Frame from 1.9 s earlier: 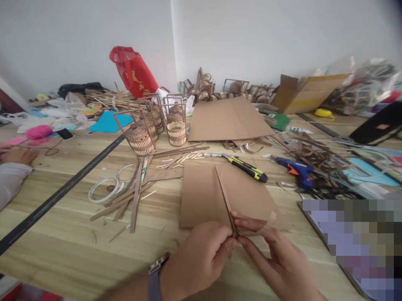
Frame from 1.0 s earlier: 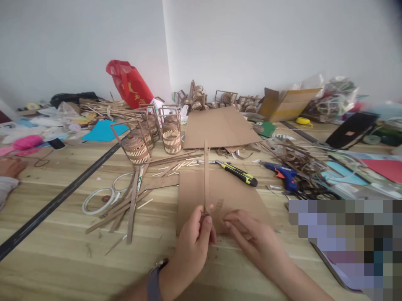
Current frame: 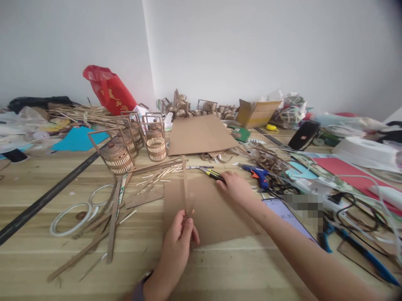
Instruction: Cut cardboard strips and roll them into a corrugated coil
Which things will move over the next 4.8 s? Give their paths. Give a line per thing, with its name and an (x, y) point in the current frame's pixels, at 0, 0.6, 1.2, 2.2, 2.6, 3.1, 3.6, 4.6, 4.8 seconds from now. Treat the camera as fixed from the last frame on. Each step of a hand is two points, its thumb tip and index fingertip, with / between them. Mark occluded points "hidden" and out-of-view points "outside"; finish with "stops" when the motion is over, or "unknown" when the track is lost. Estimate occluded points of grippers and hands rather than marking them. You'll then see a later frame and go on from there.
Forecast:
thin brown cardboard strip: (187, 203) (184, 202) (185, 202) (199, 208) (202, 209) (205, 211) (205, 213) stops
yellow and black utility knife: (217, 176) (225, 206) (221, 217) (222, 229) (217, 229) (215, 234) stops
left hand: (194, 214)/(194, 214) (190, 212)/(193, 213) (191, 211)/(193, 212) (200, 222)/(205, 229) (202, 227)/(209, 233) (205, 229)/(212, 240) (206, 232)/(213, 241) (204, 234)/(207, 245) (203, 235)/(206, 246)
right hand: (217, 185)/(219, 181) (219, 197)/(217, 194) (216, 211)/(214, 218) (217, 231)/(209, 225) (215, 234)/(204, 214) (214, 239)/(204, 224) (215, 238)/(204, 223) (215, 239)/(204, 220) (218, 242)/(206, 219)

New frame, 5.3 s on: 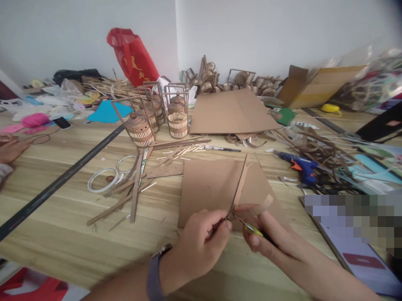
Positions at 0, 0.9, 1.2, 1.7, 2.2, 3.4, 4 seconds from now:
thin brown cardboard strip: (236, 202) (233, 201) (233, 202) (235, 200) (231, 201) (214, 187) (212, 187)
yellow and black utility knife: (257, 232) (251, 228) (255, 228) (255, 233) (252, 231) (281, 222) hidden
left hand: (229, 221)/(231, 238) (226, 220)/(223, 238) (229, 223)/(226, 240) (226, 220)/(226, 236) (226, 219)/(225, 237) (216, 197)/(218, 203) (217, 196)/(216, 203)
right hand: (246, 232)/(230, 210) (241, 230)/(227, 215) (241, 227)/(229, 212) (241, 232)/(229, 206) (239, 229)/(228, 211) (253, 189)/(251, 184) (254, 158)/(254, 153)

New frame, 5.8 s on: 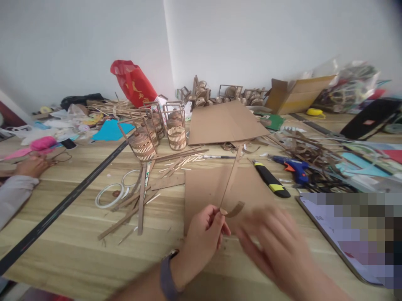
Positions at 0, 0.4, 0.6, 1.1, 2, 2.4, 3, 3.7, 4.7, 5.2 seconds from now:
thin brown cardboard strip: (222, 204) (228, 206) (228, 214) (232, 214) (235, 210) (234, 214) (232, 210) (234, 217) (231, 217) (233, 221)
left hand: (226, 210)/(225, 222) (227, 219)/(228, 237) (228, 225)/(227, 241) (234, 232)/(230, 245) (231, 226)/(232, 241) (232, 229)/(230, 245) (230, 222)/(228, 239) (234, 231)/(231, 246) (234, 225)/(229, 246) (237, 231)/(233, 249)
right hand: (239, 231)/(232, 218) (232, 222)/(226, 214) (232, 225)/(229, 222) (238, 225)/(235, 226) (242, 228)/(234, 226) (244, 223)/(240, 225) (240, 226)/(234, 225) (247, 224)/(241, 224) (238, 230)/(236, 226) (238, 230)/(234, 224)

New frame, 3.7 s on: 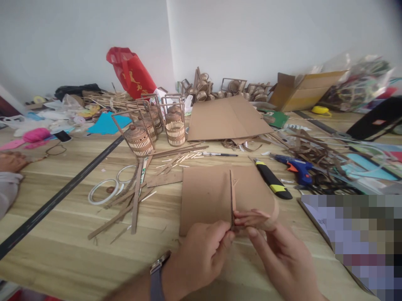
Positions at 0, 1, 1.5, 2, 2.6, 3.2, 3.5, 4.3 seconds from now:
thin brown cardboard strip: (233, 219) (230, 219) (232, 224) (235, 229) (234, 222) (238, 236) (235, 228) (236, 234)
left hand: (233, 235)/(228, 249) (232, 229)/(227, 250) (236, 237)/(230, 253) (242, 249)/(236, 260) (237, 236)/(232, 251) (244, 254)/(236, 264) (237, 236)/(229, 252) (249, 259)/(229, 258)
right hand: (246, 228)/(240, 228) (237, 234)/(234, 229) (237, 234)/(233, 227) (244, 233)/(240, 237) (244, 234)/(238, 235) (258, 232)/(246, 238) (243, 245)/(239, 237) (257, 243)/(249, 246)

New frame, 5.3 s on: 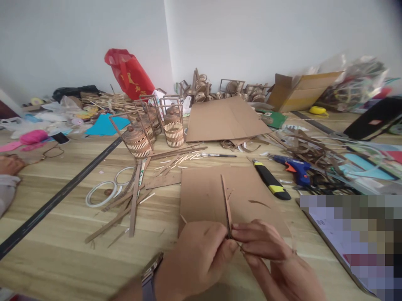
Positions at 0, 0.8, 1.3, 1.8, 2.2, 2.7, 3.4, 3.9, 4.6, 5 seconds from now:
thin brown cardboard strip: (231, 232) (233, 234) (230, 225) (237, 202) (218, 203) (215, 205) (217, 204) (217, 203) (234, 209) (238, 213)
left hand: (236, 241)/(225, 255) (233, 243)/(226, 258) (203, 216)/(188, 243) (228, 217)/(230, 219) (234, 213)/(225, 225) (231, 212)/(220, 218) (234, 215)/(224, 225) (231, 213)/(223, 221) (227, 235)/(229, 248) (227, 244)/(231, 261)
right hand: (244, 249)/(242, 253) (257, 240)/(248, 242) (244, 221)/(232, 222) (243, 218)/(237, 222) (229, 229)/(230, 240) (238, 235)/(227, 234) (239, 236)/(234, 248) (234, 236)/(227, 240) (239, 232)/(236, 243) (246, 239)/(246, 252)

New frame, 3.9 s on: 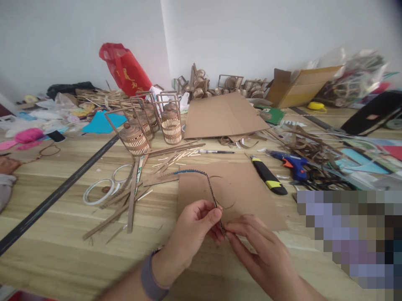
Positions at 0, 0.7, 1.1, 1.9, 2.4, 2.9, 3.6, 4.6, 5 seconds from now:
thin brown cardboard strip: (214, 199) (231, 205) (235, 208) (224, 207) (223, 209) (224, 205) (227, 206) (221, 202) (224, 203)
left hand: (228, 208)/(221, 217) (224, 230)/(226, 242) (224, 238)/(228, 255) (230, 230)/(225, 245) (234, 239)/(226, 257) (230, 227)/(228, 246) (233, 231)/(230, 256) (224, 228)/(226, 244) (221, 232)/(214, 252)
right hand: (231, 231)/(224, 234) (236, 226)/(233, 237) (242, 234)/(242, 246) (241, 231)/(231, 232) (241, 231)/(239, 237) (241, 230)/(231, 234) (241, 231)/(235, 236) (232, 232)/(225, 233) (233, 229)/(230, 235)

